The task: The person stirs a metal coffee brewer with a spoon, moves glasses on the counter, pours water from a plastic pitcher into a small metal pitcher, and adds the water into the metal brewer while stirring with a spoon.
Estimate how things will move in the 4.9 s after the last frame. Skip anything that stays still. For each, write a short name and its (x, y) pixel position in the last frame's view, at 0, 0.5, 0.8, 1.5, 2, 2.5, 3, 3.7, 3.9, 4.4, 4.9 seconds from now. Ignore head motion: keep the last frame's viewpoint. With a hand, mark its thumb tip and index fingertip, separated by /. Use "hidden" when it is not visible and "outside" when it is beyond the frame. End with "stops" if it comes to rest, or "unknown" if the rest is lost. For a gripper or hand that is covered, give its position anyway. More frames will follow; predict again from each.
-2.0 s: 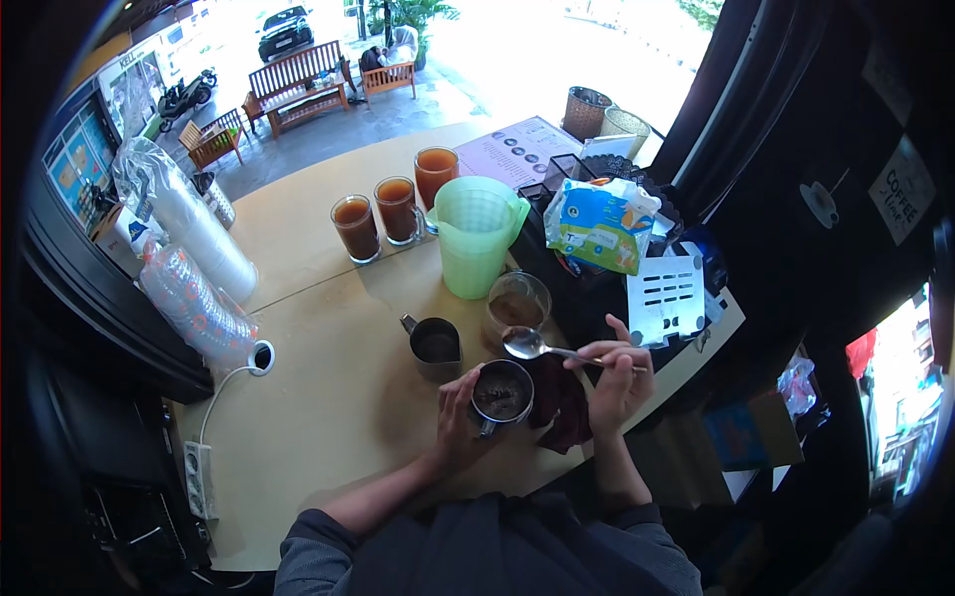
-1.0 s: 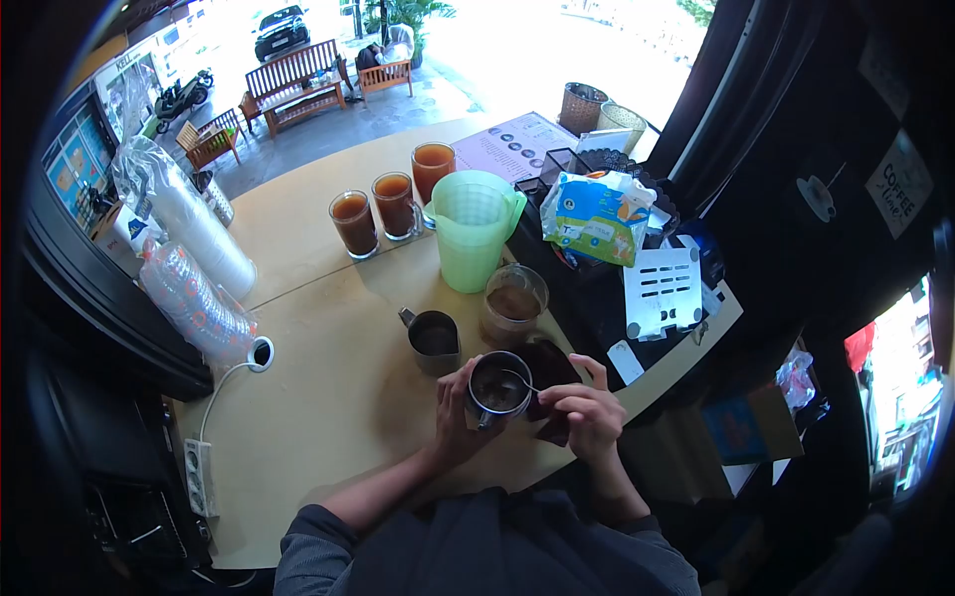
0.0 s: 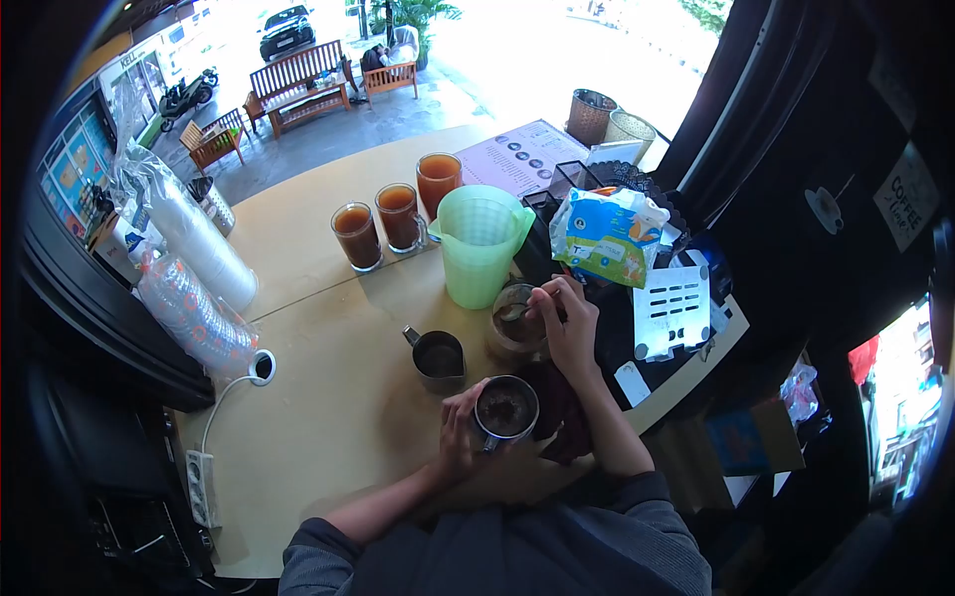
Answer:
metal spoon: (533, 307) (537, 319) (562, 341) (539, 425) (537, 431) (547, 424) (546, 416) (545, 426) (532, 423) (531, 430) (525, 419)
small metal pitcher: (439, 359) (439, 359) (439, 359) (439, 354) (436, 352) (433, 345) (462, 340) (471, 348) (471, 352) (483, 361) (478, 359)
left hand: (513, 436)/(475, 385) (513, 436)/(475, 384) (491, 449)/(438, 394) (412, 333)/(424, 315) (405, 334)/(415, 317) (403, 316)/(414, 298) (447, 306)/(452, 282) (458, 315)/(463, 287) (463, 322)/(468, 292) (475, 335)/(480, 300) (468, 332)/(472, 298)
right hand: (539, 290)/(538, 299) (556, 305)/(547, 313) (630, 342)/(608, 345) (554, 449)/(554, 448) (557, 463)/(553, 462) (593, 438)/(573, 435) (606, 420)/(578, 418) (588, 443)/(575, 439) (550, 436)/(550, 435) (559, 439)/(551, 437) (534, 435)/(537, 438)

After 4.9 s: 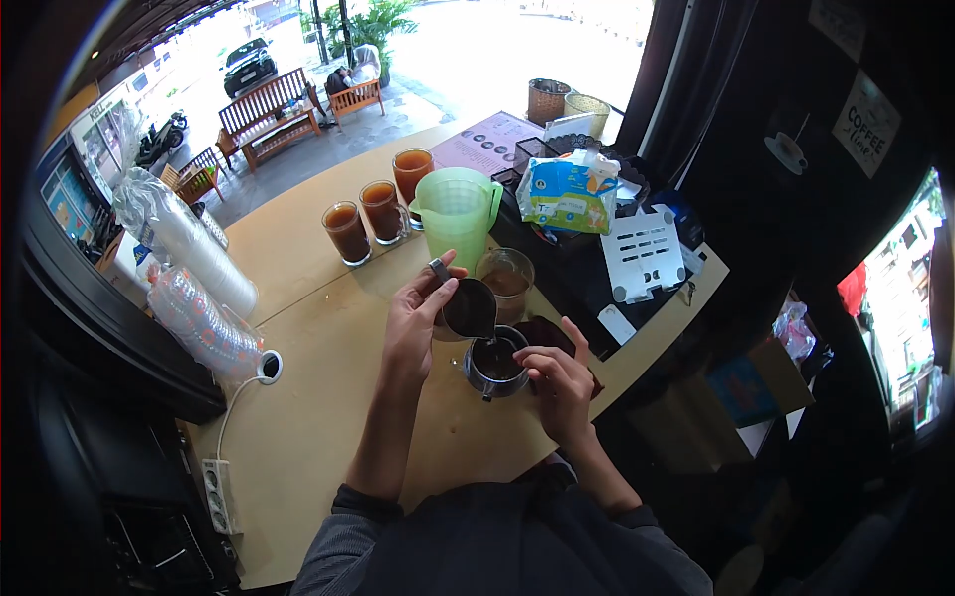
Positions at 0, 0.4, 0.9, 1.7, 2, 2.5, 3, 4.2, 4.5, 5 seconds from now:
metal spoon: (513, 349) (515, 358) (520, 348) (515, 349) (516, 362) (517, 361) (518, 362) (520, 360) (537, 349) (553, 295)
small metal pitcher: (466, 310) (469, 311) (460, 307) (464, 307) (462, 309) (468, 310) (467, 311) (468, 311) (465, 310) (439, 309)
left hand: (452, 280)/(452, 254) (458, 284)/(458, 255) (444, 279)/(446, 256) (447, 280)/(448, 255) (445, 281)/(448, 256) (456, 284)/(456, 255) (453, 286)/(454, 256) (455, 285)/(456, 256) (447, 282)/(446, 258) (414, 281)/(422, 269)
right hand: (524, 362)/(528, 367) (529, 365)/(530, 369) (533, 354)/(536, 361) (528, 360)/(531, 363) (555, 368)/(539, 372) (553, 368)/(539, 370) (550, 376)/(540, 375) (537, 393)/(537, 378) (595, 374)/(569, 360) (605, 306)/(589, 307)

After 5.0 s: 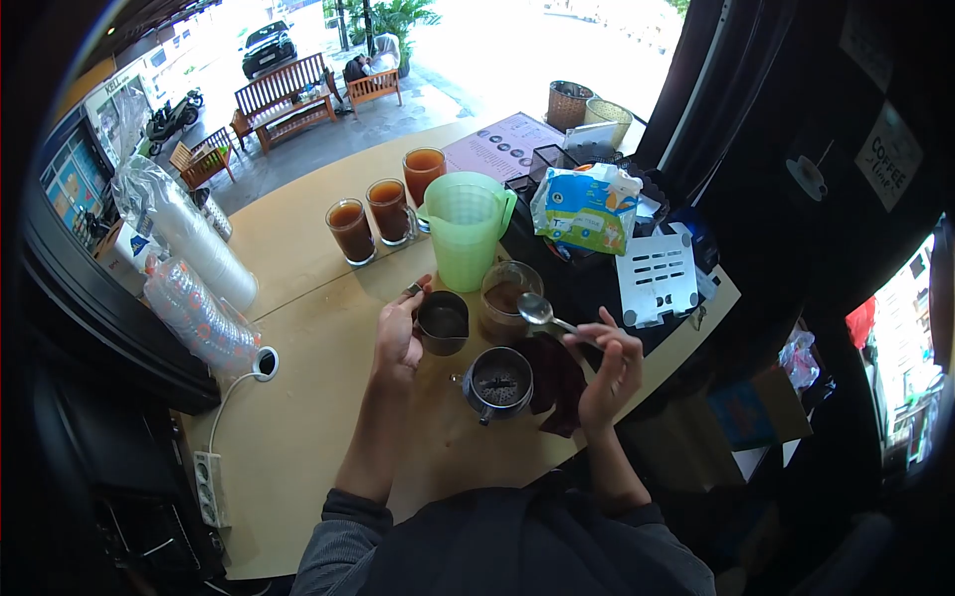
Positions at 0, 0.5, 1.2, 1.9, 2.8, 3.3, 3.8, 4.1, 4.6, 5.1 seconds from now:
metal spoon: (563, 323) (534, 294) (531, 285) (527, 281) (529, 286) (563, 342) (535, 379) (528, 383) (543, 383) (551, 378)
small metal pitcher: (442, 320) (445, 321) (445, 321) (445, 320) (445, 320) (447, 315) (441, 310) (451, 313) (467, 326) (476, 331)
left hand: (417, 289)/(426, 277) (425, 293)/(435, 285) (428, 291)/(436, 284) (429, 290)/(436, 284) (430, 289)/(438, 283) (425, 282)/(441, 275) (418, 278)/(429, 266) (425, 283)/(431, 262) (449, 299)/(453, 265) (464, 307)/(465, 270)
right hand: (617, 341)/(599, 338) (547, 274)/(545, 282) (544, 267)/(545, 276) (545, 269)/(542, 277) (554, 276)/(546, 284) (646, 333)/(618, 339) (569, 386)/(560, 391) (557, 394)/(553, 398) (615, 373)/(591, 379) (630, 367)/(601, 374)

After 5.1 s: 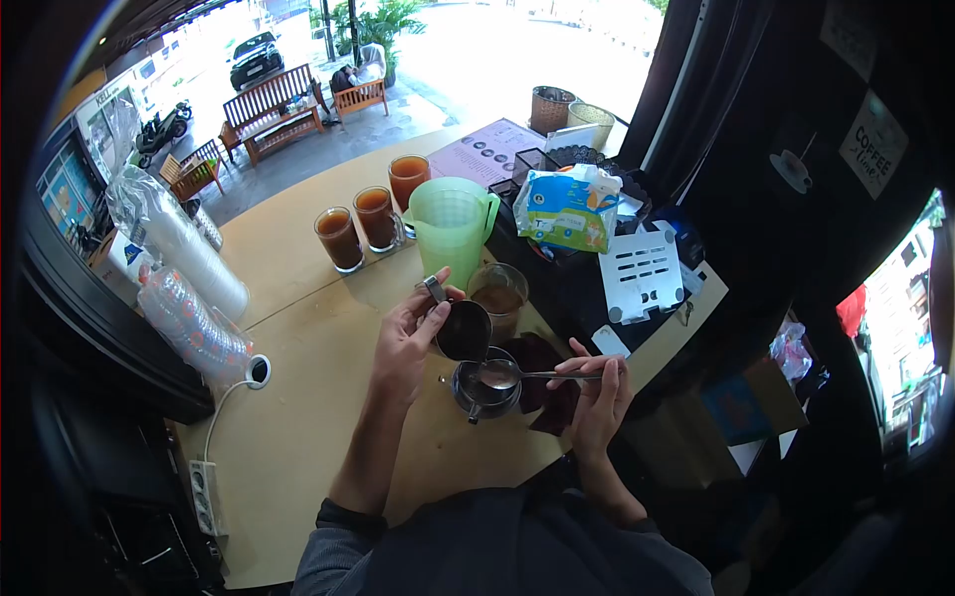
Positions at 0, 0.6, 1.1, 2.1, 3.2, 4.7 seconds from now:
metal spoon: (537, 374) (511, 379) (503, 368) (513, 374) (501, 379) (510, 375)
small metal pitcher: (461, 329) (459, 330) (461, 329) (462, 332) (436, 331) (441, 320)
left hand: (448, 306)/(449, 271) (446, 303)/(445, 272) (445, 303)/(446, 271) (448, 307)/(449, 273) (413, 304)/(418, 290) (487, 416)/(506, 332)
right hand: (615, 360)/(587, 368) (523, 401)/(531, 395) (515, 389)/(523, 389) (538, 391)/(536, 387) (523, 423)/(516, 401) (567, 384)/(533, 384)

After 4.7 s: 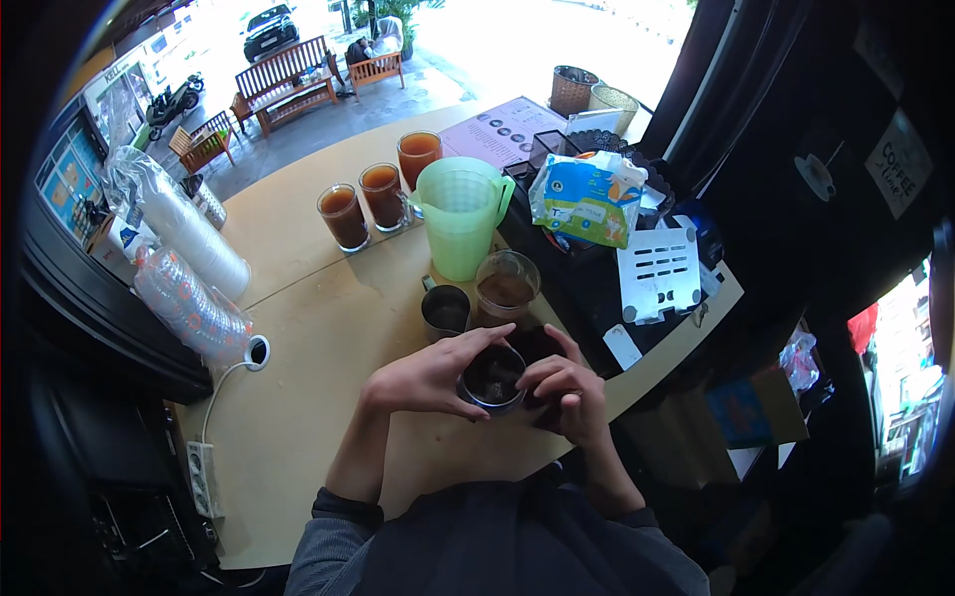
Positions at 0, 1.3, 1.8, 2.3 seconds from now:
metal spoon: (515, 380) (551, 366) (539, 379) (541, 381)
small metal pitcher: (445, 314) (441, 307) (459, 318) (474, 334)
left hand: (488, 418)/(514, 330) (416, 272)/(432, 268) (422, 278)/(442, 267) (448, 292)/(467, 281)
right hand: (575, 396)/(539, 390) (629, 390)/(595, 375) (610, 389)/(580, 379) (611, 393)/(582, 380)

